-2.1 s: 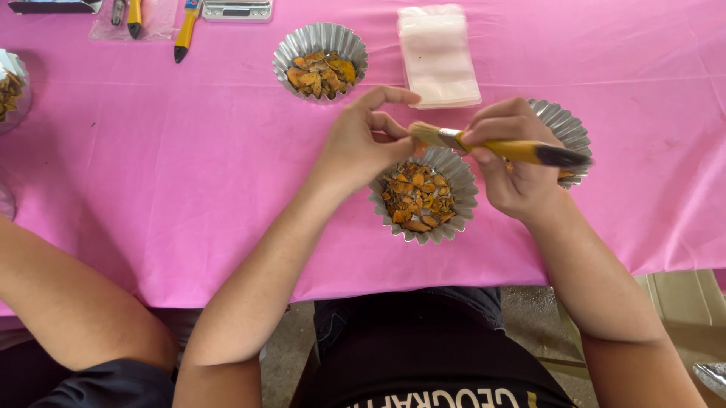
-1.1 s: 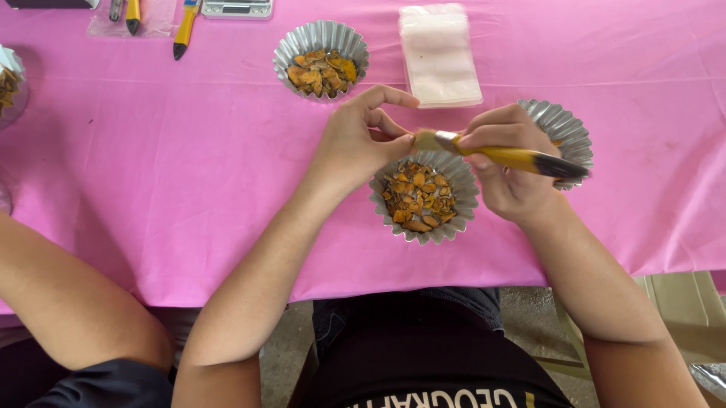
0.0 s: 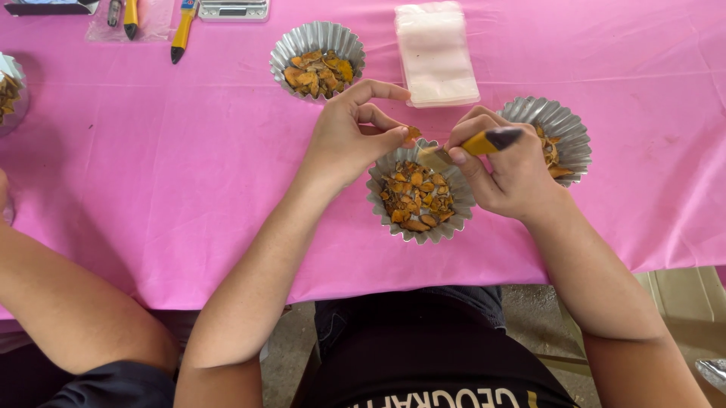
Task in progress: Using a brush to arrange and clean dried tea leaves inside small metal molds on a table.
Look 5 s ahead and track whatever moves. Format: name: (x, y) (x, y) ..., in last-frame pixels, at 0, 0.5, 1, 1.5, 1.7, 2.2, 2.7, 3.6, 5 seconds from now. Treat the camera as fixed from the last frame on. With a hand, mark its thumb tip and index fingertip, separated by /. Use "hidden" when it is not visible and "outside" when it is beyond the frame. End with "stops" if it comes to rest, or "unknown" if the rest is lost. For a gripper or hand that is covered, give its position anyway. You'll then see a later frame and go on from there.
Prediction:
yellow-handled paintbrush: (467, 148) (464, 145) (465, 150) (483, 153) (468, 152) (470, 152) (468, 145) (489, 135) (519, 158)
dried orange tea piece: (413, 134) (414, 138) (415, 136) (414, 143) (416, 131) (411, 128) (418, 121) stops
left hand: (401, 136)/(408, 99) (405, 140)/(412, 101) (408, 138)/(413, 100) (407, 142)/(414, 104) (405, 133)/(411, 98) (401, 133)/(407, 96) (412, 123)/(417, 92) (414, 128)/(414, 118) (417, 126)/(417, 117)
right hand: (449, 148)/(447, 150) (449, 143)/(451, 153) (451, 150)/(446, 151) (460, 154)/(454, 145) (449, 152)/(451, 155) (446, 153)/(448, 156) (452, 142)/(453, 145) (469, 139)/(460, 117) (493, 145)/(472, 133)

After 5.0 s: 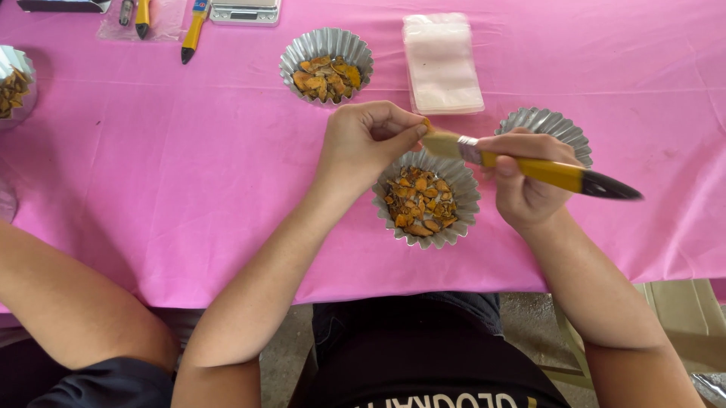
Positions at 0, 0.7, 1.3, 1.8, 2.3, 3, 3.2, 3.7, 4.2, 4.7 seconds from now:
yellow-handled paintbrush: (525, 167) outside (611, 108) (564, 134) (550, 153) (549, 157) (530, 138) (542, 161) (507, 151) (544, 164)
dried orange tea piece: (428, 126) (543, 153) hidden hidden hidden hidden hidden hidden hidden hidden
left hand: (426, 133)/(427, 123) (528, 142)/(540, 157) (430, 176)/(437, 182) (410, 174)/(405, 181) (414, 183)/(416, 179) (415, 168)/(422, 159) (418, 181)/(426, 169) (414, 169)/(420, 161) (416, 172)/(422, 164) (423, 178)/(429, 168)
right hand: (501, 153)/(480, 141) outside (642, 104)/(593, 89) (563, 129)/(549, 115) (539, 150)/(526, 132) (554, 161)/(530, 148) (513, 134)/(496, 124) (528, 167)/(504, 148) (482, 157)/(469, 140) (521, 169)/(497, 144)

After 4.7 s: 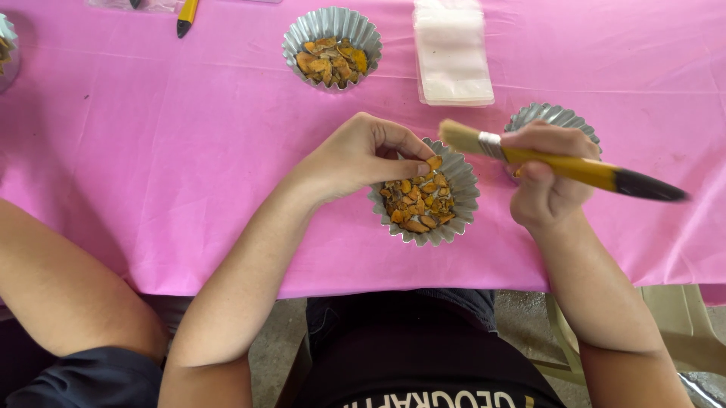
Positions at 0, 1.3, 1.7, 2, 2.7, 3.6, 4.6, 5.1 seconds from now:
yellow-handled paintbrush: (556, 164) (486, 123) (469, 131) (481, 129) (502, 176) (534, 193) (557, 170) (614, 132)
dried orange tea piece: (433, 163) (453, 133) (443, 139) (433, 132) (429, 120) (426, 126) (433, 122) (465, 154)
left hand: (428, 174)/(435, 163) (435, 148)/(439, 118) (435, 143)/(441, 131) (424, 136)/(429, 125) (421, 124)/(419, 113) (420, 132)/(421, 120) (424, 129)/(426, 115) (459, 160)/(460, 155)
right hand: (532, 170)/(507, 141) (457, 133)/(465, 135) (445, 140)/(446, 141) (452, 159)/(456, 130) (493, 169)/(475, 160) (538, 189)/(502, 171) (572, 148)/(541, 159) (666, 101)/(603, 120)

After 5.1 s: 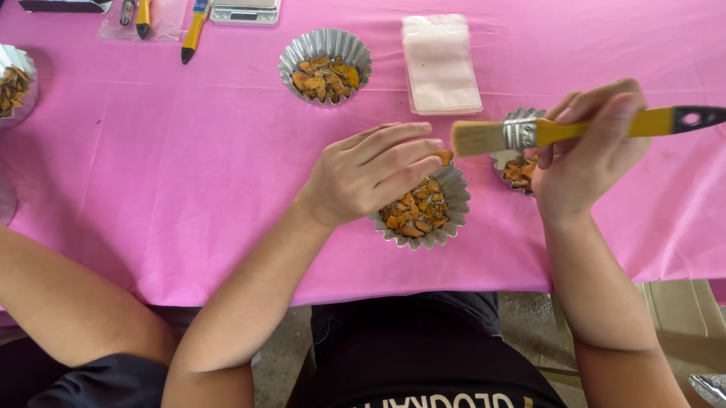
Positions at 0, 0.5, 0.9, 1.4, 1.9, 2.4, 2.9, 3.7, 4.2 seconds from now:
yellow-handled paintbrush: (584, 129) (562, 126) (561, 121) (607, 73) (654, 71) (544, 89) (525, 123) (499, 147) (537, 152)
dried orange tea piece: (446, 156) (455, 161) (457, 161) (478, 175) hidden hidden hidden hidden hidden
dried orange tea piece: hidden hidden hidden hidden hidden hidden (411, 171) (407, 143) (414, 143)
left hand: (442, 162)/(441, 157) (451, 167)/(455, 161) (457, 163)/(459, 160) (471, 175)/(477, 173) (511, 151)/(553, 138) (393, 181)/(395, 189) (408, 173)/(414, 166) (405, 142)/(404, 140) (408, 139)/(410, 135)
right hand: (626, 98)/(575, 119) (587, 81)/(546, 118) (568, 80)/(538, 118) (617, 50)/(595, 60) (666, 50)/(636, 43) (533, 77)/(524, 64) (519, 128)/(511, 97) (485, 143)/(474, 137) (518, 152)/(513, 135)

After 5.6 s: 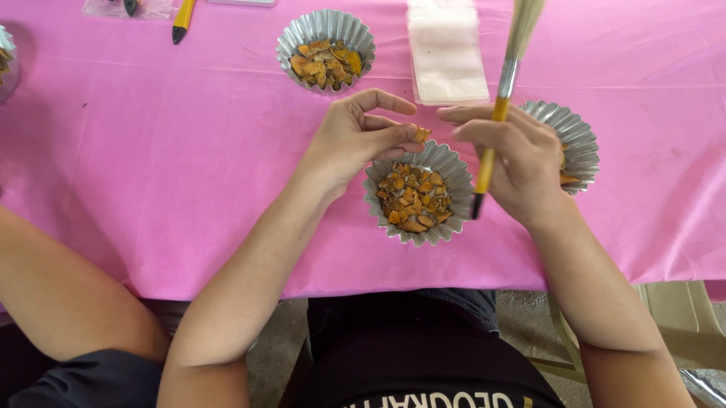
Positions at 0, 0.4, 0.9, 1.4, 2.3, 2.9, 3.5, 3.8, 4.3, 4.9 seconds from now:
yellow-handled paintbrush: (500, 111) (501, 94) (560, 149) (527, 150) (548, 145) (551, 137) (540, 131) (524, 131) (548, 156) outside
dried orange tea piece: (422, 135) (432, 135) (422, 132) (419, 137) (420, 136) (423, 138) (421, 132) (419, 133) (420, 134) (511, 147)
left hand: (414, 134)/(415, 114) (427, 130)/(433, 126) (415, 139)/(420, 128) (415, 143)/(418, 135) (411, 137)/(416, 133) (416, 134)/(419, 135) (415, 130)/(417, 129) (412, 129)/(415, 129) (412, 131)/(418, 131) (496, 152)/(500, 149)
right hand: (467, 129)/(454, 134) (442, 129)/(465, 132) (570, 139)/(526, 126) (530, 159)/(496, 135) (555, 160)/(507, 128) (552, 146)/(512, 120) (540, 140)/(507, 114) (517, 137)/(494, 116) (566, 174)/(513, 134) outside

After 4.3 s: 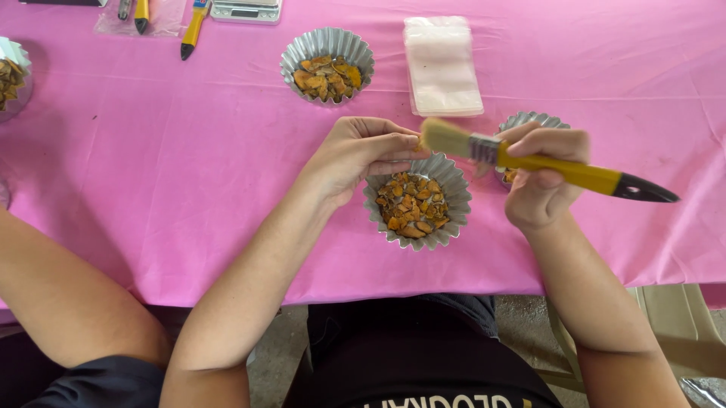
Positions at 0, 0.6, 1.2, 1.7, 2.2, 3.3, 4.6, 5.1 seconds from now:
yellow-handled paintbrush: (544, 164) (709, 80) (660, 109) (576, 138) (551, 154) (509, 147) (518, 170) (528, 175)
dried orange tea piece: (423, 144) (509, 157) (510, 160) (510, 160) (510, 160) hidden hidden hidden
dried brownish tea piece: hidden hidden hidden hidden (407, 204) (419, 162) stops
left hand: (416, 140)/(421, 141) (495, 161)/(499, 158) (454, 147)/(434, 175) (368, 183)/(384, 199) (404, 208)/(402, 205) (407, 166)/(408, 164) (414, 158)/(401, 163) (414, 166)/(407, 166)
right hand: (561, 180)/(511, 144) outside/(714, 70) (711, 117)/(657, 90) (589, 142)/(559, 114) (550, 154)/(525, 126) (507, 147)/(480, 147) (514, 170)/(480, 169) (534, 188)/(497, 158)

